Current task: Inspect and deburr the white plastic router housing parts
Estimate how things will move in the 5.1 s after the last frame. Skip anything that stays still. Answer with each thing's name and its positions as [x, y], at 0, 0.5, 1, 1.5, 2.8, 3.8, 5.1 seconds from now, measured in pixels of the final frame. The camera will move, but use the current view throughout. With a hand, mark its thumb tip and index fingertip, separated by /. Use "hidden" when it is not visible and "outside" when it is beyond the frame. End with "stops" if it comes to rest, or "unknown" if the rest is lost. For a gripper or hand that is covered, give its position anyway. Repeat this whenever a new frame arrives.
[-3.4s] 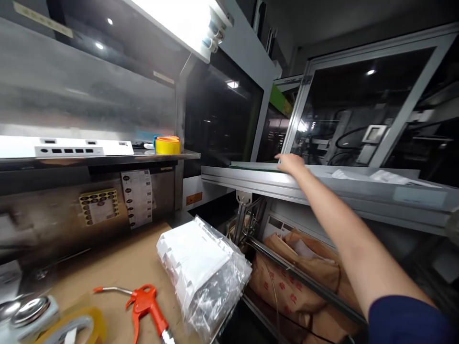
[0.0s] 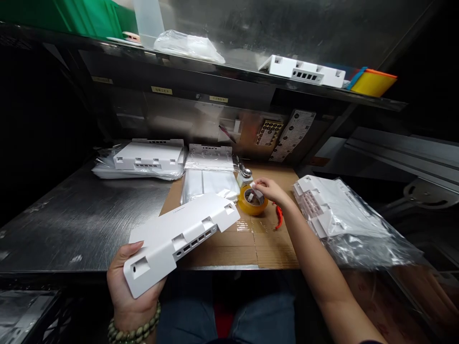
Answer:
white plastic router housing: [181, 239] [177, 237] [176, 236] [183, 237] [196, 238] [202, 238] [205, 235]
small folded white wipe: [253, 185] [249, 171] [241, 209] [242, 223] [257, 219] [225, 255] [183, 287]
left hand: [147, 245]/[148, 225] [137, 247]/[139, 228] [137, 253]/[131, 227] [156, 257]/[146, 227] [156, 241]/[166, 224] [138, 243]/[170, 218] [160, 238]/[194, 221]
right hand: [253, 184]/[253, 185] [248, 171]/[248, 171] [239, 211]/[239, 205] [237, 220]/[236, 218] [256, 222]/[258, 219] [225, 260]/[227, 252] [193, 295]/[183, 293]

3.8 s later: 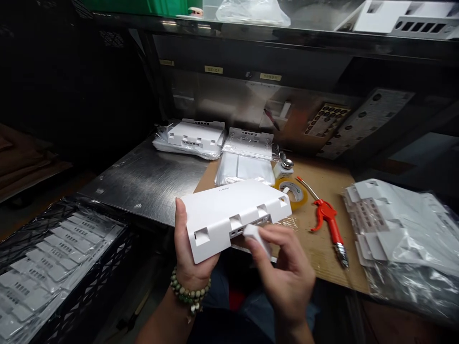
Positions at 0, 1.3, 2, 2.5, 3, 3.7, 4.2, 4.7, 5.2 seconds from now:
white plastic router housing: [233, 215] [237, 213] [243, 216] [251, 217] [255, 218] [258, 218] [281, 223] [285, 226] [261, 205]
small folded white wipe: [255, 236] [213, 249] [210, 261] [341, 236] [317, 225] [355, 230] [350, 236] [365, 251] [305, 229]
left hand: [181, 203]/[208, 189] [199, 204]/[229, 197] [205, 200]/[239, 198] [195, 193]/[227, 190] [191, 205]/[227, 195] [233, 214]/[227, 200] [249, 219]/[257, 218] [234, 188]/[258, 195] [238, 190]/[249, 184]
right hand: [255, 241]/[259, 233] [222, 259]/[215, 253] [220, 266]/[213, 263] [349, 228]/[342, 227] [321, 221]/[306, 218] [360, 231]/[351, 225] [363, 227]/[338, 228] [384, 247]/[354, 235] [304, 233]/[305, 225]

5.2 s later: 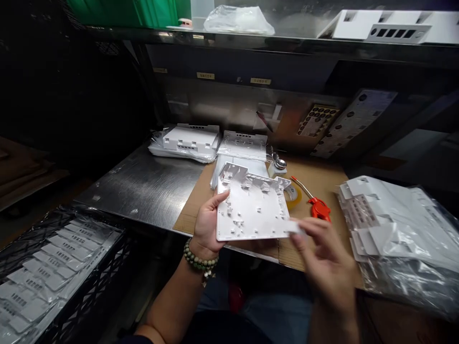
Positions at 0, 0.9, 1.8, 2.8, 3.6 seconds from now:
white plastic router housing: [252, 205] [247, 206] [217, 206] [225, 235] [253, 222]
small folded white wipe: [294, 226] [221, 246] [292, 225] [317, 200] [271, 194]
left hand: [229, 192]/[241, 185] [227, 192]/[222, 176] [181, 197]/[190, 177] [184, 216]/[193, 199] [250, 223]/[239, 187]
right hand: [293, 231]/[294, 223] [230, 251]/[224, 244] [293, 232]/[289, 226] [314, 205]/[312, 196] [279, 204]/[281, 190]

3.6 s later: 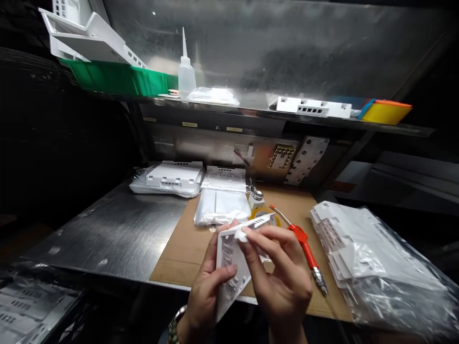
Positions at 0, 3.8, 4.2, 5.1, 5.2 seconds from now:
white plastic router housing: [234, 260] hidden [258, 281] [296, 264] [281, 259]
small folded white wipe: [241, 235] [267, 222] stops
right hand: [252, 241]/[249, 230] [294, 226]/[300, 229] [303, 277]/[284, 271] [338, 285]/[322, 269] [320, 281]/[309, 266]

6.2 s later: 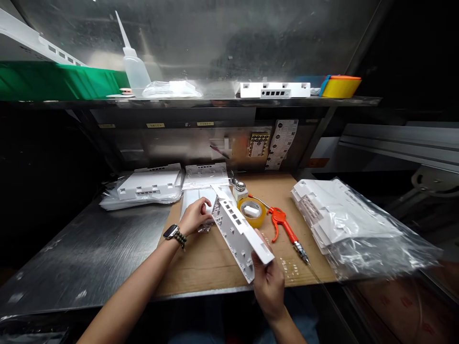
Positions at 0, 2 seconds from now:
white plastic router housing: [238, 234] [254, 256]
clear plastic bag: [204, 208] [268, 258]
right hand: [254, 256]/[250, 242] [291, 257]/[304, 238]

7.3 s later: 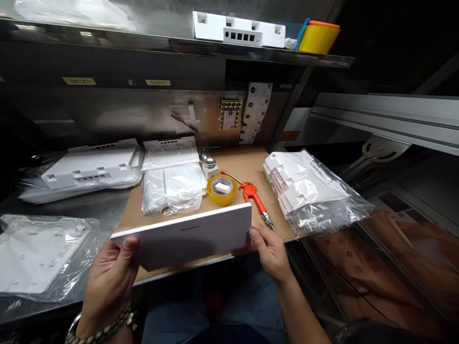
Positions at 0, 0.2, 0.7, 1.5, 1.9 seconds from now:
white plastic router housing: [188, 239] [191, 233] [204, 232] [143, 232] [90, 232]
left hand: [138, 234]/[141, 227] [143, 250]/[145, 244] [149, 254]/[158, 244] [94, 267]/[123, 233] [22, 272]/[40, 236]
right hand: [252, 230]/[243, 219] [254, 226]/[252, 207] [255, 225]/[254, 216] [206, 194]/[203, 184] [221, 188]/[223, 191]

